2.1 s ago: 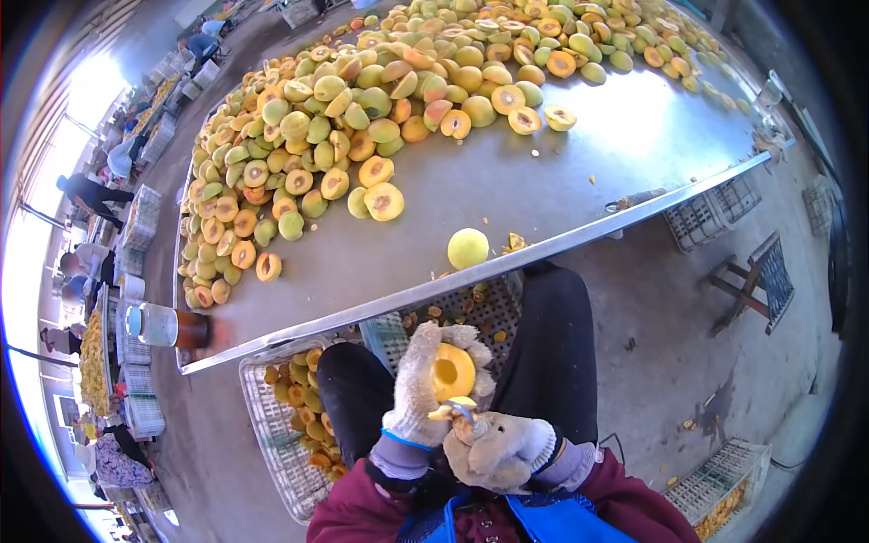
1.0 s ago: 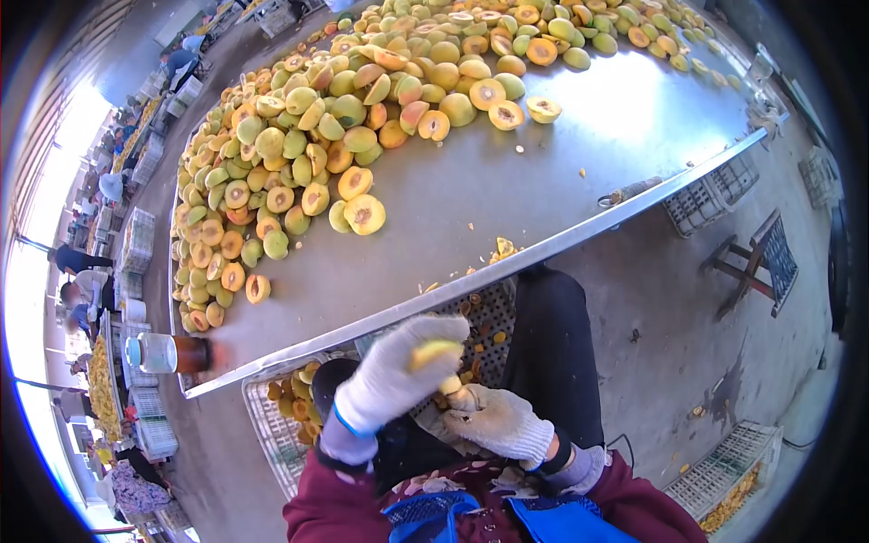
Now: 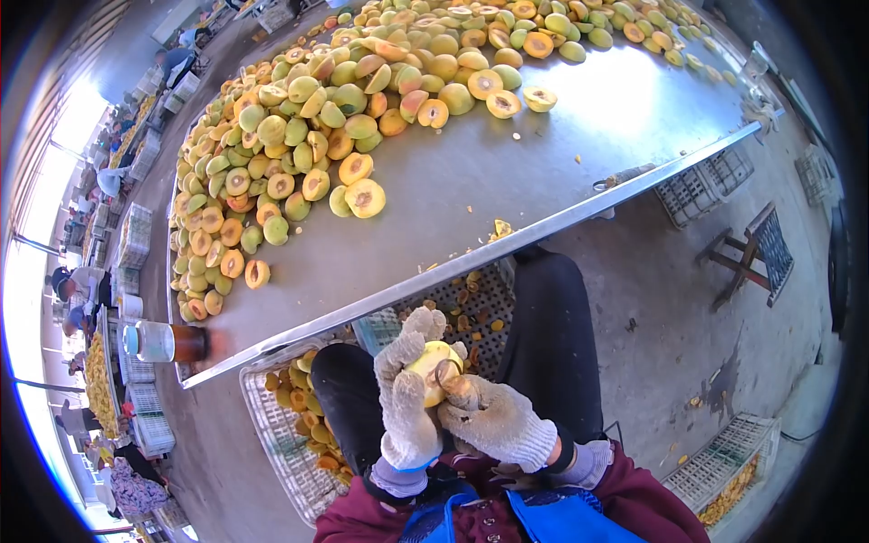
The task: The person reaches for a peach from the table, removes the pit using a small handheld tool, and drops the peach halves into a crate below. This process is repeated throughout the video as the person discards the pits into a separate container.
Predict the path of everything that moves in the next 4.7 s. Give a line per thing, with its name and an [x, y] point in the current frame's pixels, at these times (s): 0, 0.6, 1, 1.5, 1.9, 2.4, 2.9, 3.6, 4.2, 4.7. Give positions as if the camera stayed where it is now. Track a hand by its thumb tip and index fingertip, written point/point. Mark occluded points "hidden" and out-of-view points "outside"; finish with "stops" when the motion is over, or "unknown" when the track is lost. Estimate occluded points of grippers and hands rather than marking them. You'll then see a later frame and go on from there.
small metal pitting tool: [456, 386] [483, 393] [471, 402] [480, 401] [477, 396] [485, 393] [483, 394] [471, 398] [450, 415] [422, 370]
pale green peach half: [433, 372] [447, 374] [466, 377] [458, 379] [466, 368] [468, 361] [468, 369] [472, 375] [436, 368] hidden
left hand: [407, 377]/[418, 336] [469, 363]/[474, 336] [462, 365]/[467, 351] [483, 365]/[478, 341] [472, 348]/[478, 335] [492, 349]/[492, 333] [489, 357]/[490, 338] [434, 348]/[484, 344] [406, 332]/[451, 326] [277, 371]/[262, 356]
right hand: [439, 408]/[446, 401] [462, 424]/[461, 431] [458, 434]/[466, 445] [464, 436]/[463, 444] [466, 433]/[462, 441] [470, 421]/[467, 434] [478, 428]/[467, 438] [477, 434]/[474, 446] [455, 464]/[454, 465] [417, 415]/[433, 413]

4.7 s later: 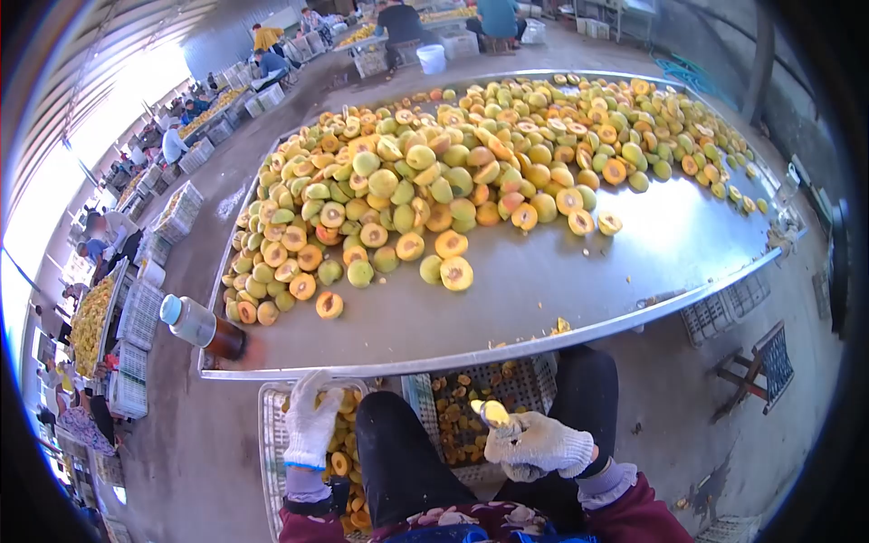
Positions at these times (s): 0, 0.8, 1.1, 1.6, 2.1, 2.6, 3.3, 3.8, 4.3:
small metal pitting tool: [497, 419] [525, 351] [524, 336] [526, 335] [524, 334] [521, 330] [536, 333] [544, 325] [528, 345]
bunch of peach halves: [437, 176] [436, 166] [454, 224] [451, 281] [432, 284] [484, 268] [525, 266] [557, 262] [538, 267]
left hand: [336, 397]/[325, 379] [444, 144]/[423, 144] [464, 189]/[456, 184] [375, 174]/[354, 158] [394, 230]/[374, 219] [520, 171]/[508, 143] [556, 233]/[552, 224] [587, 225]/[589, 208] [539, 219]/[538, 203]
right hand: [486, 454]/[496, 455] [510, 362]/[509, 354] [509, 353]/[508, 346] [509, 352]/[513, 351] [506, 352]/[511, 353] [510, 343]/[515, 343] [527, 348]/[530, 354] [533, 336]/[533, 345] [518, 363]/[520, 369]

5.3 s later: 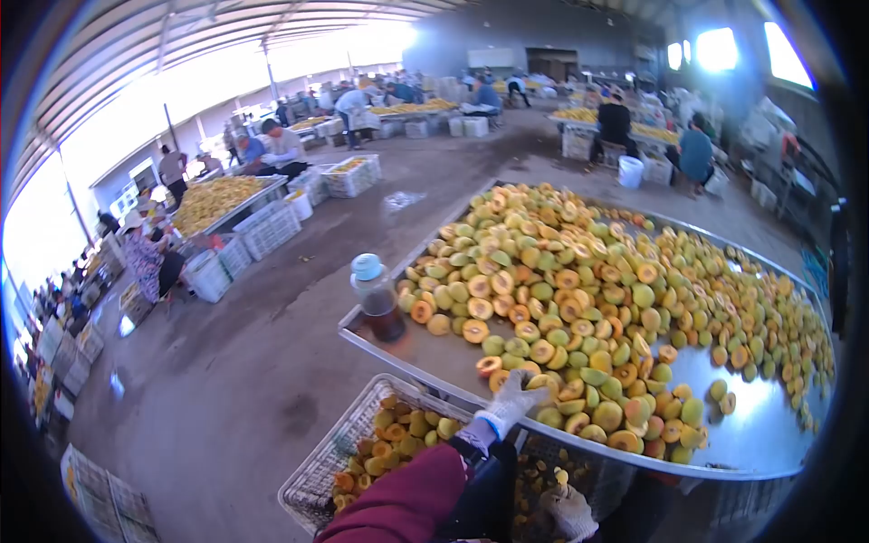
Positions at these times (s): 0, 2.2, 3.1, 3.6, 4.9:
small metal pitting tool: [562, 485] hidden hidden [565, 513] [560, 518]
yellow-green peach half: hidden hidden hidden [534, 490] [567, 504]

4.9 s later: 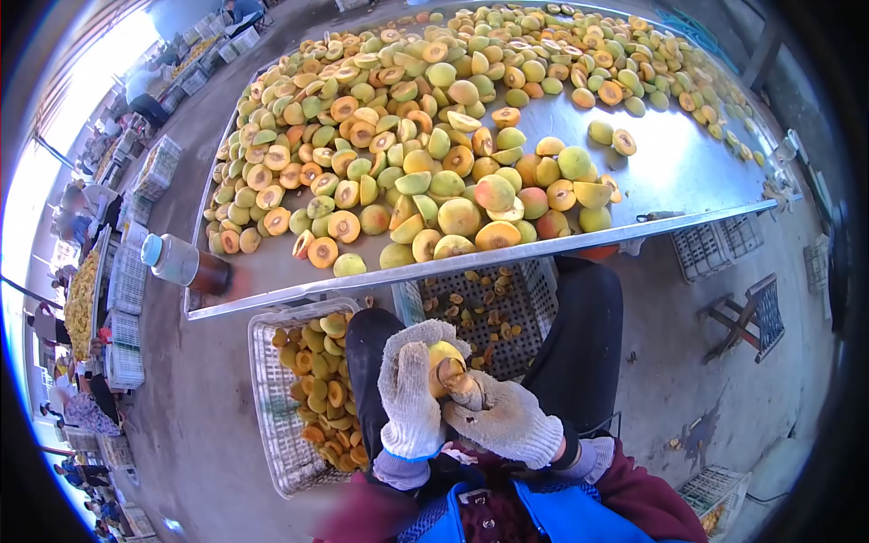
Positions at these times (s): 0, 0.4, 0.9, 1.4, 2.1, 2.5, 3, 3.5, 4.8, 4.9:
small metal pitting tool: [459, 381] [465, 380] [473, 382] [507, 390] [520, 377] [518, 348] [517, 357] [518, 365] hidden hidden
yellow-green peach half: [444, 367] [453, 362] [465, 363] [493, 364] hidden hidden hidden hidden [507, 344] [507, 347]
left hand: [411, 350]/[432, 333] [419, 348]/[443, 327] [441, 356]/[452, 328] [503, 353]/[500, 330] [523, 339]/[526, 313] [518, 309]/[516, 297] [522, 327]/[519, 318] [529, 324]/[528, 315] [525, 343]/[518, 319] [525, 345]/[520, 318]
right hand: [441, 409]/[452, 391] [447, 410]/[454, 386] [454, 413]/[456, 399] [477, 409]/[478, 414] [510, 413]/[500, 419] [500, 365]/[493, 378] [506, 386]/[507, 403] [505, 389]/[499, 400] [501, 400]/[493, 409] [508, 400]/[498, 414]

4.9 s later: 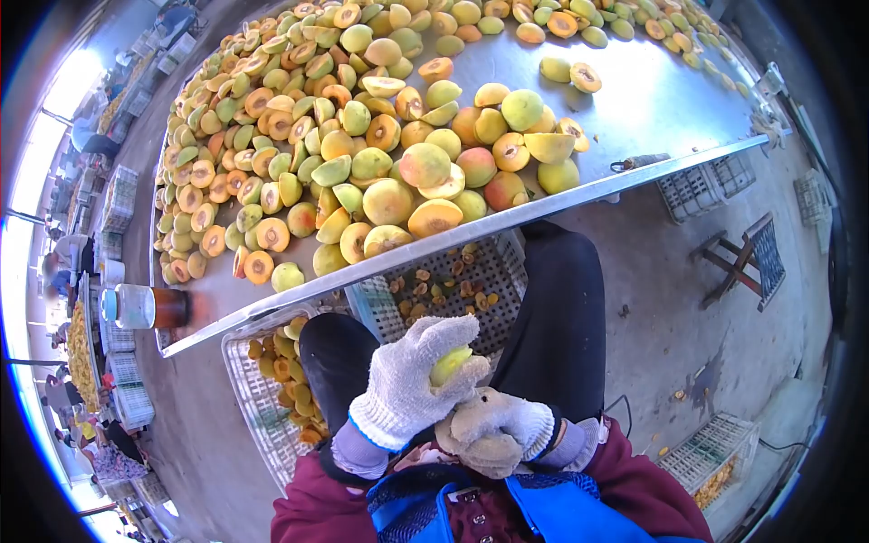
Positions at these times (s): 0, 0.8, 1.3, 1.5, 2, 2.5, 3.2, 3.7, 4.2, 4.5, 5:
small metal pitting tool: hidden [452, 419] [435, 365] [440, 360] [440, 375] [432, 389] hidden hidden hidden hidden hidden
yellow-green peach half: hidden hidden hidden hidden [281, 242] [381, 349] [393, 354] [354, 380] [315, 380] [305, 402] [324, 420]
left hand: [473, 361]/[464, 327] [402, 325]/[453, 319] [341, 274]/[326, 251] [380, 244]/[362, 232] [271, 243]/[294, 223] [383, 345]/[385, 304] [409, 359]/[366, 329] [364, 383]/[352, 369] [327, 388]/[312, 370] [315, 410]/[300, 390] [336, 429]/[320, 407]
right hand: [455, 432]/[449, 444] [464, 476]/[456, 476] [431, 409]/[441, 421] [438, 405]/[431, 403] [440, 417]/[437, 416] [420, 418]/[436, 387] [384, 444]/[377, 423] [323, 449]/[318, 429] [295, 445]/[291, 425] [303, 452]/[298, 431] [336, 460]/[331, 438]

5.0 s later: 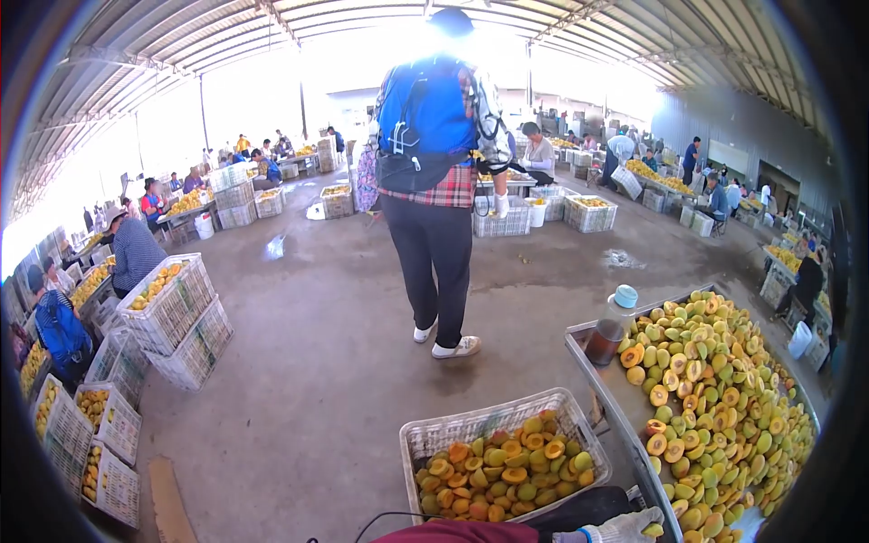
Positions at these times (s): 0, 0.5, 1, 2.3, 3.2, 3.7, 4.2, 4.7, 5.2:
yellow-green peach half: [653, 529] [661, 529] outside [644, 481] hidden hidden hidden hidden hidden
left hand: [656, 537]/[658, 525] [666, 535]/[679, 516] [677, 517]/[668, 530] [649, 486]/[658, 475] outside outside [686, 538]/outside outside outside
right hand: [598, 536]/[610, 530] outside outside outside outside outside outside outside outside

